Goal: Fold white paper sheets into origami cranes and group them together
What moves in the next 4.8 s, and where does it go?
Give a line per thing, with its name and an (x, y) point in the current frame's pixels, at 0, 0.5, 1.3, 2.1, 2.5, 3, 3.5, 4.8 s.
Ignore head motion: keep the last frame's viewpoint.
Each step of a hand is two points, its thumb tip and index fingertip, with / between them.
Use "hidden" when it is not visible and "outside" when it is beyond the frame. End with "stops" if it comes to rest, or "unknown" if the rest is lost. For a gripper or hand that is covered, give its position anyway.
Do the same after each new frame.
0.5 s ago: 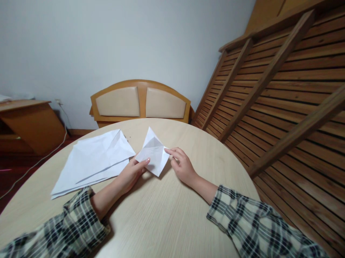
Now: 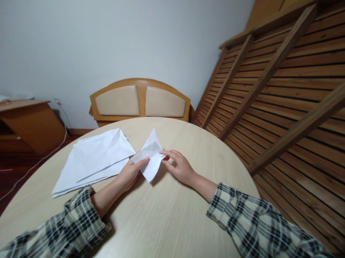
partly folded white origami paper: (151, 155) (153, 156) (159, 153) (163, 152) (162, 155) (161, 155) (159, 158) (161, 152)
left hand: (152, 157)/(153, 155) (156, 167)/(157, 159) (163, 170)/(164, 174) (155, 161)/(161, 158) (153, 156)/(158, 159) (158, 163)/(160, 162) (159, 162)/(157, 170) (156, 161)/(157, 156)
right hand: (164, 161)/(158, 154) (159, 163)/(168, 142) (165, 153)/(168, 155) (170, 148)/(171, 151) (166, 153)/(167, 155) (161, 157)/(165, 158) (162, 156)/(164, 162) (170, 150)/(170, 156)

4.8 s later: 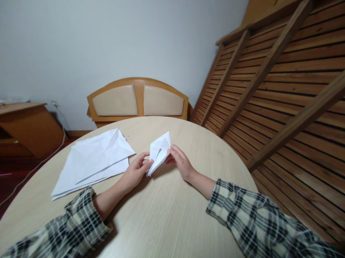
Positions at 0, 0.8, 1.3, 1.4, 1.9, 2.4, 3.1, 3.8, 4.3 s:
left hand: (155, 160)/(156, 155) (150, 155)/(151, 151) (152, 156)/(152, 149) (151, 156)/(152, 149) (151, 157)/(153, 151) (154, 159)/(153, 149) (153, 157)/(154, 149) (149, 153)/(153, 150) (148, 154)/(152, 150)
right hand: (169, 149)/(169, 155) (169, 158)/(163, 151) (169, 157)/(164, 151) (169, 157)/(164, 151) (170, 156)/(164, 150) (170, 156)/(165, 150) (169, 157)/(164, 150) (160, 159)/(158, 149) (163, 154)/(160, 150)

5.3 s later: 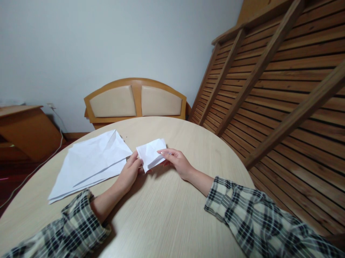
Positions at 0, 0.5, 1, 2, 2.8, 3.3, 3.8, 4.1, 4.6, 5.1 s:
partly folded white origami paper: (151, 154) (152, 161) (153, 165) (157, 164) (158, 165) (155, 169) (153, 171) (155, 173) (155, 170) (160, 158)
left hand: (145, 159)/(147, 150) (145, 162)/(149, 156) (145, 166)/(151, 161) (147, 157)/(150, 160) (152, 162)/(151, 156) (149, 162)/(149, 162) (149, 162)/(149, 162) (151, 163)/(152, 162) (150, 165)/(151, 157) (158, 171)/(160, 166)
right hand: (161, 154)/(157, 153) (160, 158)/(156, 159) (162, 167)/(156, 162) (164, 158)/(168, 165) (164, 159)/(167, 165) (164, 154)/(165, 164) (159, 163)/(158, 166) (159, 164)/(163, 168) (159, 170)/(162, 164) (162, 164)/(164, 145)

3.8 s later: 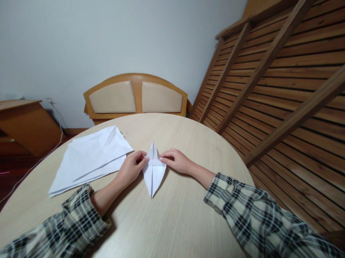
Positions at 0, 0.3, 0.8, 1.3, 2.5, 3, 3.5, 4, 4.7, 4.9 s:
partly folded white origami paper: (154, 167) (155, 170) (155, 167) (160, 155) (156, 156) stops
left hand: (149, 158)/(149, 158) (151, 160)/(152, 158) (150, 162)/(151, 153) (158, 168)/(160, 163) (156, 171)/(159, 164) (153, 167)/(153, 160) (150, 161)/(150, 162) (144, 161)/(150, 157) (146, 161)/(155, 161) (148, 163)/(156, 161)
right hand: (160, 160)/(158, 162) (159, 161)/(163, 165) (159, 167)/(162, 161) (163, 161)/(164, 141) (155, 169)/(157, 155) (162, 163)/(158, 158) (163, 160)/(163, 162) (162, 160)/(164, 160) (164, 158)/(163, 156) (163, 159)/(159, 158)

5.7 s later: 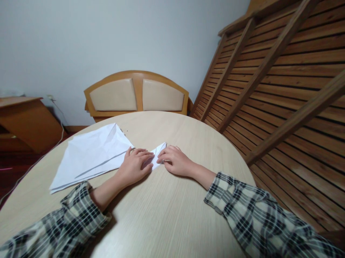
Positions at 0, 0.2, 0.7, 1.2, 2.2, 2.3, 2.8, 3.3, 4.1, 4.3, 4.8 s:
left hand: (152, 164)/(156, 157) (150, 164)/(157, 157) (148, 161)/(158, 156) (150, 161)/(158, 157) (151, 162)/(158, 157) (151, 162)/(158, 157) (150, 162)/(159, 157) (147, 162)/(159, 157) (155, 165)/(159, 157) (158, 168)/(159, 157) (158, 165)/(160, 157)
right hand: (165, 162)/(157, 165) (165, 163)/(158, 163) (161, 165)/(160, 164) (161, 159)/(160, 160) (168, 159)/(164, 158) (169, 159)/(165, 158) (167, 159)/(160, 154) (165, 163)/(158, 157) (160, 166)/(157, 163) stops

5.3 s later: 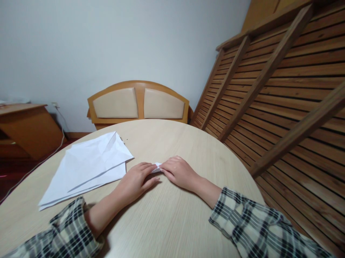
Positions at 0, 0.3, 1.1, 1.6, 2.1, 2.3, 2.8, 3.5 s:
left hand: (158, 177)/(160, 169) (152, 174)/(155, 175) (155, 173)/(154, 175) (152, 169)/(153, 167) (150, 167)/(151, 162) (148, 170)/(152, 163) (153, 176)/(152, 176) (153, 175)/(151, 177)
right hand: (161, 171)/(160, 172) (162, 167)/(162, 169) (165, 166)/(157, 160) (165, 171)/(153, 164) (166, 169)/(156, 167) (168, 170)/(158, 168) (168, 175)/(157, 168) (160, 175)/(163, 175)

